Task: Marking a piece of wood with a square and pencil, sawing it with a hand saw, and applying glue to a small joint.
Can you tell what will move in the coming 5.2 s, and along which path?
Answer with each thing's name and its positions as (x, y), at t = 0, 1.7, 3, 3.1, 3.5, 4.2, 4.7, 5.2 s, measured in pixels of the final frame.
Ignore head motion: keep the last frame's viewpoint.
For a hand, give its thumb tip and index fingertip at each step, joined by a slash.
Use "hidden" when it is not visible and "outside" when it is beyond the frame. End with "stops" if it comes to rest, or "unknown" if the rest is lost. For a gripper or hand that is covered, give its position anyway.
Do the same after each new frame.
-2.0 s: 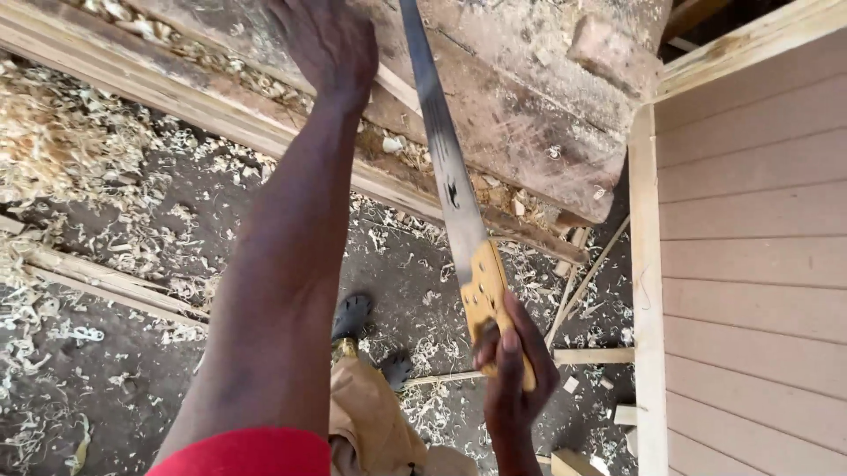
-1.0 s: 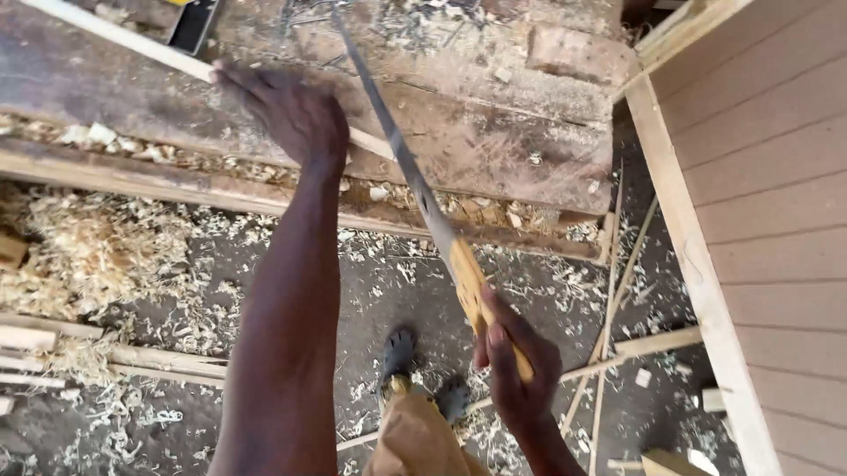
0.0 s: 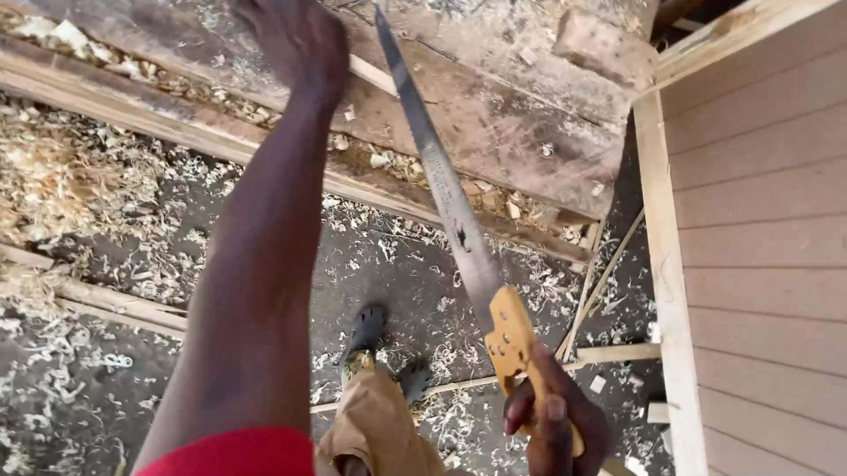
hand saw with wooden handle: (462, 238) hidden (434, 201) (451, 248) (422, 204) (427, 240) (448, 249) (441, 253)
long thin pale wood strip: (368, 73) outside outside outside outside outside outside outside
left hand: (299, 27)/outside (301, 29)/outside (310, 14)/outside (306, 11)/outside (301, 12)/outside (296, 11)/outside (312, 17)/outside (313, 22)/(297, 23)

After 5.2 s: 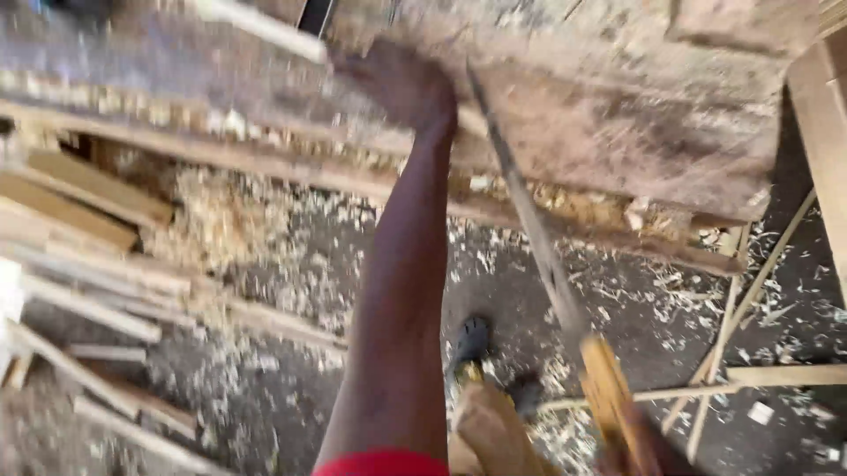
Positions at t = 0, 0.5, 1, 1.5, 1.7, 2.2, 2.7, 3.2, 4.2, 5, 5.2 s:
hand saw with wooden handle: (549, 271) (534, 248) (536, 223) (535, 253) (542, 264) (552, 268) (538, 254) (548, 257) hidden (548, 245) (555, 279)
long thin pale wood strip: (324, 54) (474, 120) (333, 55) (330, 50) (322, 44) stops
left hand: (412, 66)/(399, 69) (408, 65)/(369, 29) (403, 61)/(363, 29) (406, 49)/(383, 35) (406, 53)/(388, 38) (403, 57)/(383, 40) (397, 54)/(383, 47) (398, 53)/(385, 36) (403, 52)/(381, 33) stops
right hand: (635, 410)/(591, 399) (590, 403)/(603, 366) (592, 372)/(603, 341) (613, 413)/(598, 371) (618, 430)/(608, 388) (617, 426)/(609, 374) (603, 385)/(590, 357) (626, 409)/(609, 369) unknown

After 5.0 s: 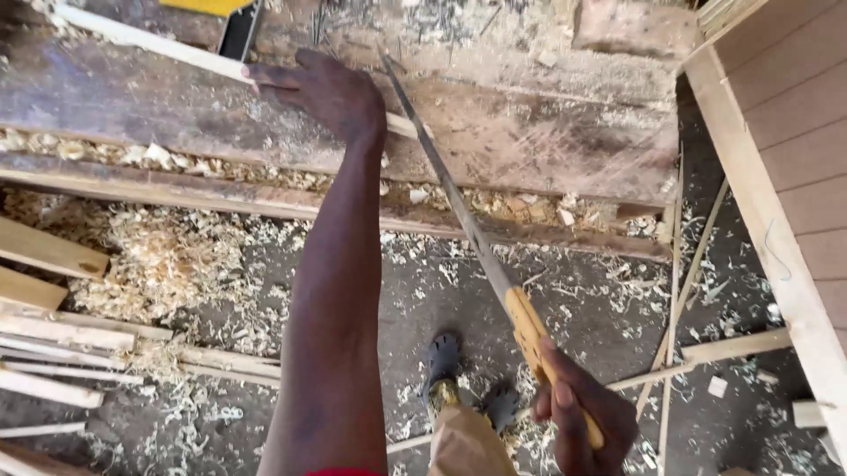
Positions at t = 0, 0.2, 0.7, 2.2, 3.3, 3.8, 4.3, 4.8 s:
hand saw with wooden handle: (483, 251) (499, 284) (504, 290) (503, 287) hidden (562, 100) outside outside
long thin pale wood strip: (244, 73) (246, 78) (248, 75) (247, 66) (246, 70) (200, 48) (205, 38) outside
small pale wood offcut: hidden hidden hidden hidden hidden (430, 128) (430, 128) outside
left hand: (327, 81)/(304, 61) (327, 82)/(298, 62) (331, 81)/(313, 68) (346, 68)/(291, 57) (340, 74)/(293, 53) (312, 67)/(295, 45) (309, 55)/(289, 33) (309, 20)/outside
right hand: (566, 395)/(550, 353) (572, 427)/(561, 383) (579, 432)/(566, 387) (547, 409)/(542, 361) unknown

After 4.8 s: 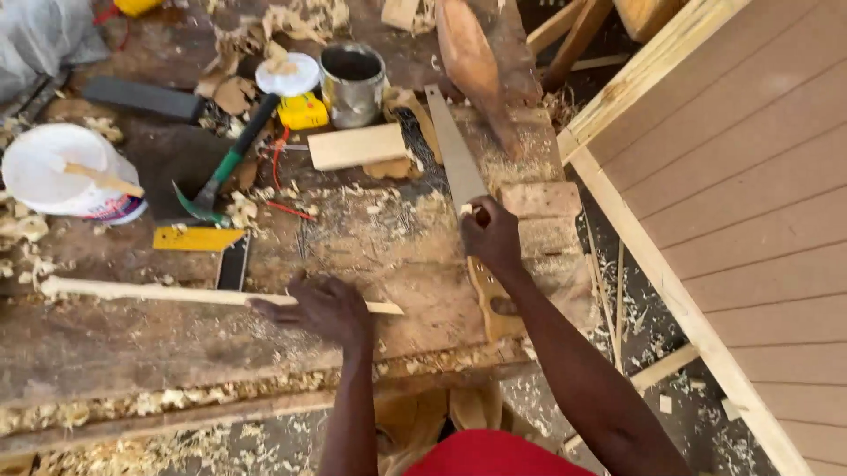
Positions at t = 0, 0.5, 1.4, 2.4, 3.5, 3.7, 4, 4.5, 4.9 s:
long thin pale wood strip: (228, 297) (209, 313) (208, 347) (201, 350) (198, 348) (197, 349) (204, 347) (200, 352) (204, 355)
yellow and black try square: (218, 243) (218, 243) (226, 249) (361, 317) (361, 316) (362, 316) (365, 314) (360, 316) (442, 323)
red pencil: (291, 210) (291, 210) (256, 238) (388, 334) (396, 325) (385, 322) hidden hidden hidden
small pale wood offcut: (466, 209) (422, 190) stops
left hand: (317, 286)/(303, 270) (326, 324)/(308, 311) (304, 334)/(301, 324) (346, 361)/(347, 322) (347, 353)/(347, 324) (347, 353)/(346, 325) (347, 354)/(348, 326) (342, 352)/(345, 327) (327, 340)/(333, 322)
right hand: (463, 215)/(462, 207) (365, 210)/(364, 207) (199, 274)/(241, 249) (358, 337)/(368, 325) (368, 333)/(365, 322) (363, 325)/(355, 315) (370, 338)/(365, 330) (353, 352)/(361, 345) (425, 344)/(435, 349)

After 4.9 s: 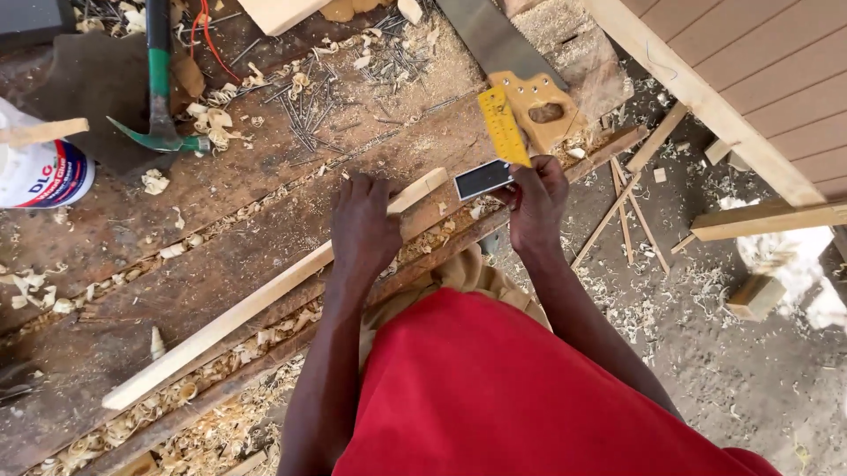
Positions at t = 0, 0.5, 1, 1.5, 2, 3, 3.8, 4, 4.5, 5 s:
hand saw with wooden handle: (498, 48) (498, 48) (498, 48) (498, 48) (498, 48) (498, 48) (554, 206) (544, 255) (485, 362) (451, 379)
long thin pale wood strip: (285, 282) (292, 278) (293, 273) (295, 271) (284, 280) (270, 289) (301, 284) (293, 286) (295, 283) (441, 219)
yellow and black try square: (504, 148) (411, 173) (425, 174) (424, 172) (423, 176) (309, 108) stops
red pencil: hidden (424, 196) (500, 192) (466, 182) (461, 173) (348, 72) stops
left hand: (396, 217)/(394, 195) (414, 226)/(419, 191) (429, 208)/(422, 189) (426, 205)/(420, 191) (422, 205)/(416, 192) (403, 208)/(394, 196) (434, 210)/(434, 196) (433, 210)/(435, 194) (427, 204)/(463, 186) (427, 205)/(458, 186)
right hand: (511, 167)/(521, 168) (421, 219)/(420, 209) (476, 193)/(494, 160) (461, 173)/(455, 169) (451, 167)/(443, 170) (439, 101)/(460, 62) (537, 318)/(534, 314) (532, 372)/(520, 354) (473, 443)/(489, 412) outside/(463, 445)

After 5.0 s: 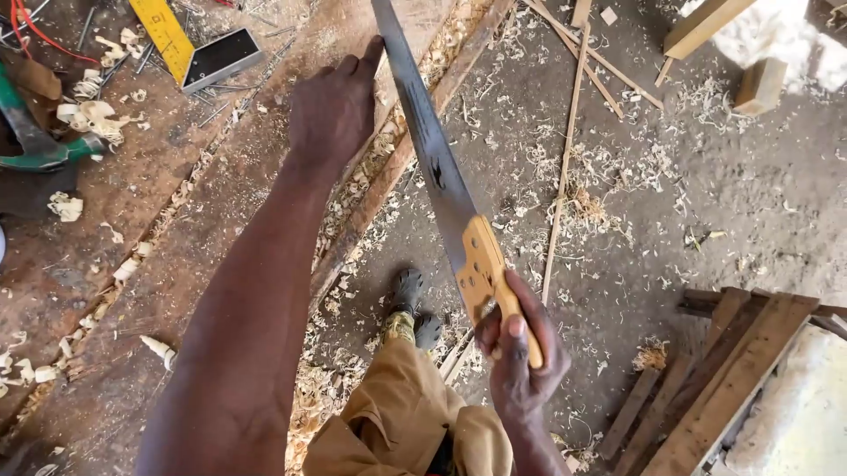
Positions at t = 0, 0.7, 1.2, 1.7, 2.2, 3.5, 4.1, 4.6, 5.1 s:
hand saw with wooden handle: (441, 178) (452, 210) (465, 182) (446, 179) (420, 134) (444, 206) (455, 207) (450, 211) (454, 203)
long thin pale wood strip: (381, 93) (380, 99) (383, 67) (375, 94) (372, 94) (373, 120) (386, 125) (378, 113) (382, 112)
left hand: (359, 85)/(377, 39) (372, 81)/(379, 35) (359, 71)/(374, 18) (354, 76)/(370, 20) (343, 77)/(352, 47) (354, 73)/(353, 51) (360, 71)/(359, 56) (361, 82)/(359, 53) (364, 83)/(358, 53)
right hand: (520, 328)/(510, 286) (533, 365)/(523, 325) (536, 313)/(525, 276) (530, 317)/(519, 285) (497, 286)/(493, 250) (502, 355)/(500, 314) (508, 345)/(506, 307) (498, 352)/(499, 315) (495, 332)/(495, 300)

